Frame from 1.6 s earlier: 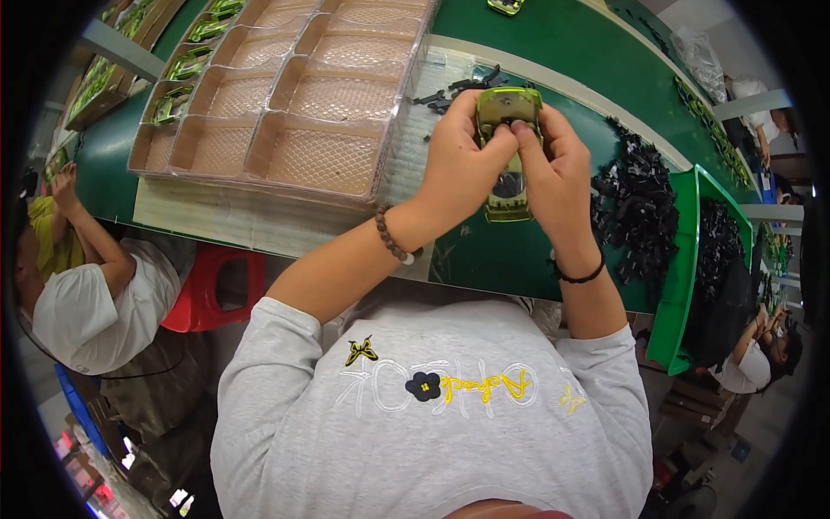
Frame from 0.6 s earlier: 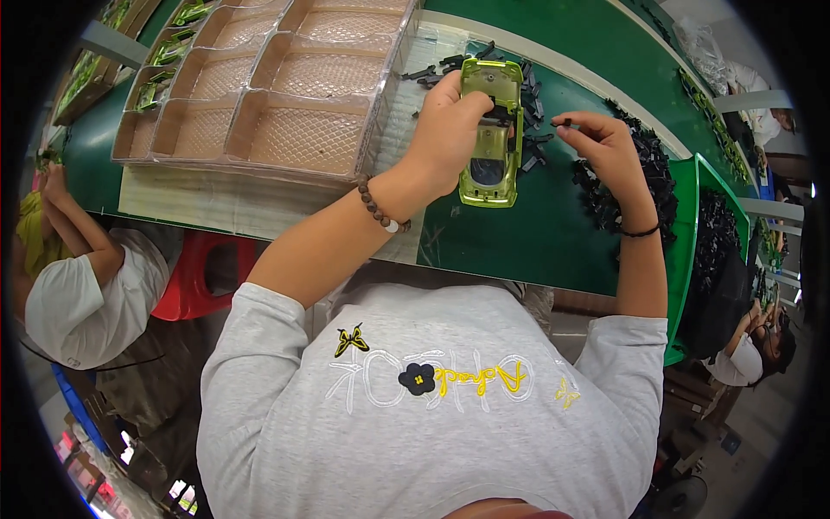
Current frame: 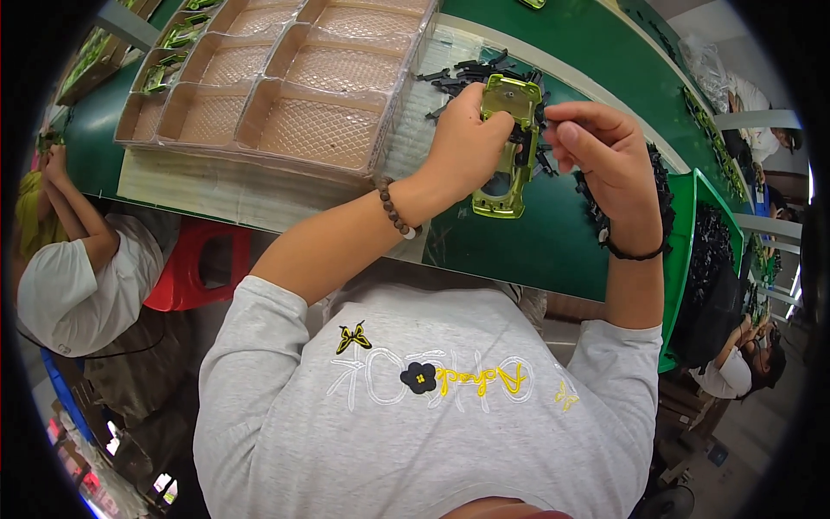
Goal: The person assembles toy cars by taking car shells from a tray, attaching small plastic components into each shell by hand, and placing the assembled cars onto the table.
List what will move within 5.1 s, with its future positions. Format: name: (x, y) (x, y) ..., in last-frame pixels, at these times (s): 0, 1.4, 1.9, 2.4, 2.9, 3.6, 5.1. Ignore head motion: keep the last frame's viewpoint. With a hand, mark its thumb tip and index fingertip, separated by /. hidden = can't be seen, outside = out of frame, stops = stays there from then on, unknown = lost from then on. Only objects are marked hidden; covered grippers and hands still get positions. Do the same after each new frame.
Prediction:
green toy car shell: (507, 145) (513, 159) (515, 165) outside outside hidden hidden
green toy car shell: (163, 74) (163, 74) (163, 74) (163, 74) (179, 73) (535, 115) (555, 170)
black plastic insert: (519, 135) (527, 147) (535, 157) hidden hidden hidden hidden
thin black plastic strip: (545, 119) (516, 92) (527, 97) hidden hidden hidden hidden
left hand: (503, 115)/(507, 106) (513, 122)/(513, 119) (523, 128)/(515, 123) (237, 77)/(235, 65) (163, 99)/(164, 80) (555, 84)/(556, 92) (549, 83)/(580, 150)
right hand: (561, 127)/(540, 113) (535, 101)/(531, 92) (542, 110)/(525, 95) outside outside/(515, 1) (585, 189)/(589, 174) (593, 203)/(583, 184)

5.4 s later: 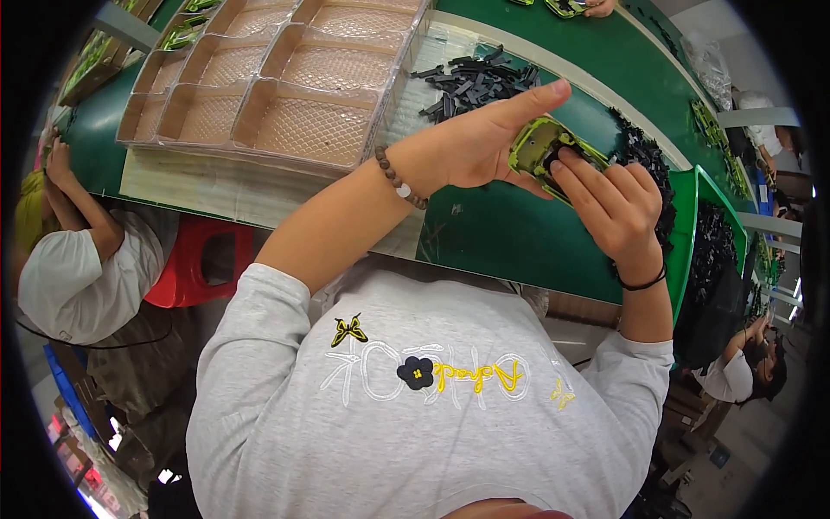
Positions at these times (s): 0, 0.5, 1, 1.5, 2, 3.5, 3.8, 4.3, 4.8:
green toy car shell: (560, 161) (578, 151) (552, 145) (532, 125) (486, 95) (538, 153) outside outside hidden
green toy car shell: (183, 34) (183, 34) (183, 34) (183, 34) (183, 34) (183, 34) (183, 34) (194, 30) (157, 14)
black plastic insert: (556, 154) (573, 134) (555, 128) (531, 99) (491, 76) (549, 135) hidden hidden hidden
thin black plastic strip: hidden hidden hidden hidden (549, 154) (559, 91) hidden hidden hidden
left hand: (554, 73)/(580, 142) (561, 99)/(574, 128) (540, 120)/(536, 110) (535, 95)/(532, 82) (484, 63)/(479, 52) (519, 125)/(501, 96) (211, 50)/(218, 42) (169, 59)/(177, 38) (157, 26)/(160, 14)
right hand: (576, 186)/(564, 164) (582, 170)/(572, 152) (586, 122)/(599, 95) (556, 95)/(551, 75) (553, 166)/(553, 148) (572, 100)/(552, 84) outside outside (636, 194)/(637, 179)

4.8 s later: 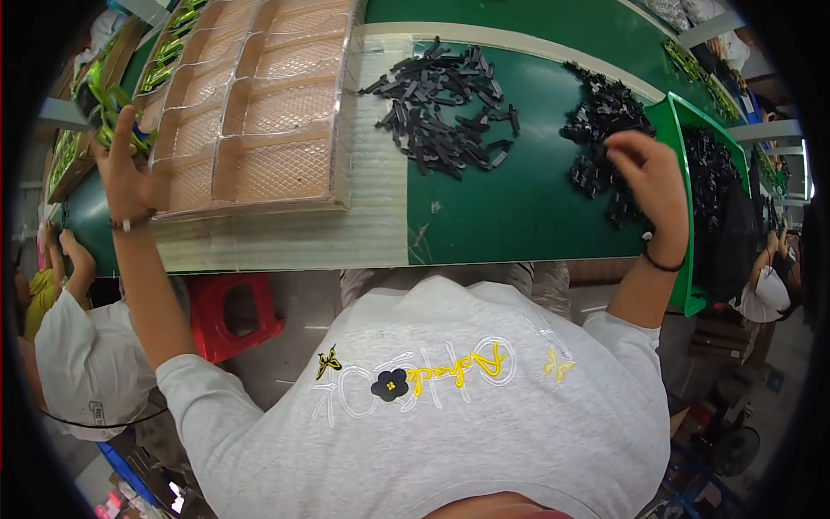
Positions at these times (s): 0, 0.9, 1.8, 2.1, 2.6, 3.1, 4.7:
green toy car shell: (114, 114) (478, 103) (498, 101) (484, 83) (478, 85) (471, 91) (478, 101)
black plastic insert: hidden (545, 128) (532, 118) (562, 102) (512, 81) (464, 66) (476, 92)
left hand: (118, 126)/(117, 113) (454, 87)/(492, 79) (409, 56)/(506, 82) (427, 54)/(498, 49) (441, 62)/(474, 61) (469, 111)/(478, 48) (437, 68)/(469, 70)
right hand: (608, 140)/(604, 125) (559, 140)/(549, 118) (562, 119)/(546, 104) (565, 120)/(555, 99) (488, 101)/(479, 84) (490, 93)/(469, 75) (518, 175)/(502, 163)

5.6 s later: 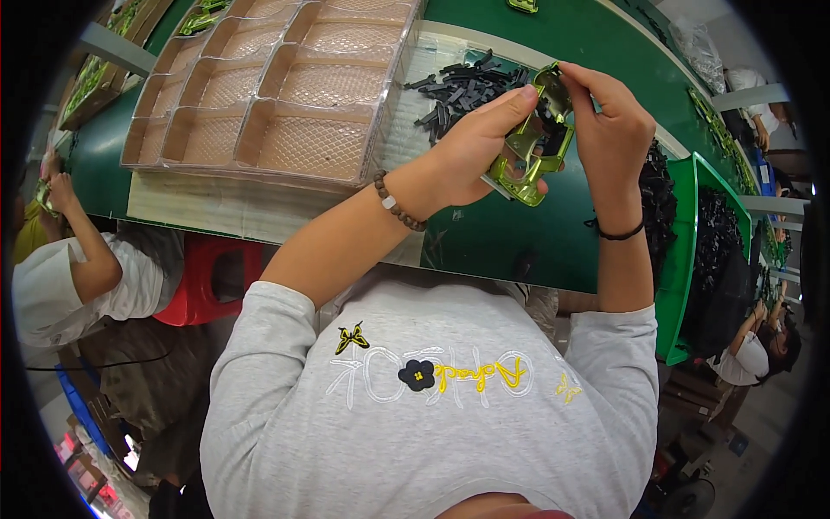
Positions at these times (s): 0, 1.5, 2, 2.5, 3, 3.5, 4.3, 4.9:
green toy car shell: (536, 135) (515, 8) outside hidden hidden hidden hidden hidden
green toy car shell: (201, 22) (201, 22) (201, 22) (203, 10) (324, 55) (529, 141) (537, 148) (542, 170)
black plastic insert: (525, 263) (525, 263) (525, 263) (525, 266) (547, 224) (557, 202) (564, 193) (539, 163)
left hand: (524, 85)/(560, 113) (411, 172)/(395, 105) (178, 68)/(184, 55) (199, 7)/(184, 21) (313, 35)/(322, 23) (506, 98)/(549, 116) (513, 90)/(543, 97) (508, 85)/(555, 156)
right hand: (570, 77)/(567, 65) (554, 12)/(548, 11) outside (531, 275)/(527, 256) (545, 230)/(552, 207) (586, 213)/(592, 189) (582, 199)/(578, 189) (566, 199)/(555, 181)

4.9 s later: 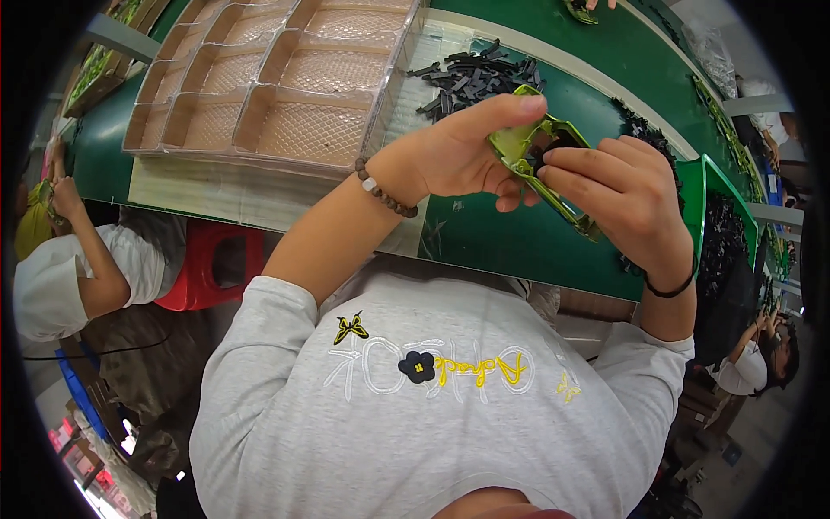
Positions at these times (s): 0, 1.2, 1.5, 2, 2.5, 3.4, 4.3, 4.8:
green toy car shell: (547, 162) (558, 149) (548, 147) (531, 129) (502, 107) (513, 149) (508, 139) (520, 149)
black plastic insert: (545, 154) (560, 130) (544, 126) (530, 105) (493, 87) (521, 133) (518, 124) (530, 133)
thin black plastic strip: hidden hidden hidden hidden (548, 155) (520, 83) (522, 71) (535, 79)
left hand: (514, 72)/(561, 148) (549, 126)/(545, 96) (541, 123)/(541, 96) (522, 93)/(524, 72) (470, 51)/(513, 64) (493, 58)/(514, 100) (495, 53)/(515, 90) (517, 59)/(529, 93)
right hand: (571, 194)/(560, 174) (580, 124)/(587, 98) (549, 120)/(545, 99) (554, 96)/(544, 81) (550, 166)/(538, 141) (531, 94)/(524, 74) (533, 87)/(526, 58) (555, 96)/(540, 61)

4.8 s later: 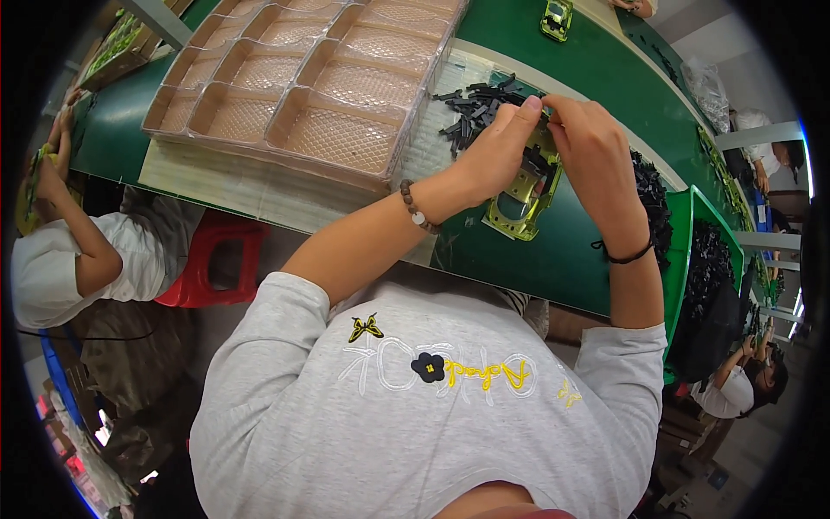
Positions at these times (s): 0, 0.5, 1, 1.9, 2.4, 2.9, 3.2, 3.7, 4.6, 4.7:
green toy car shell: (528, 175) (548, 55) outside hidden hidden hidden hidden hidden hidden hidden
green toy car shell: outside outside outside outside (542, 166) (535, 159) (532, 154) (538, 171) (541, 145) (537, 148)
black plastic insert: hidden hidden hidden (632, 228) (590, 191) (595, 184) (582, 184) (532, 154) (549, 130) (544, 129)
left hand: (532, 95)/(538, 125) (415, 94)/(382, 44) (309, 118)/(302, 118) outside (537, 121)/(544, 136) (522, 118)/(545, 128) (525, 105)/(553, 147) (518, 82)/(544, 161) (535, 122)/(532, 103) (534, 122)/(526, 103)
right hand: (561, 129)/(551, 98) (583, 61)/(579, 56) (536, 5)/(529, 13) (647, 226)/(641, 220) (595, 204)/(597, 181) (586, 195)/(594, 183) (599, 189)/(590, 174) (558, 180)/(546, 161) (556, 141)/(582, 112) (548, 135)/(575, 94)

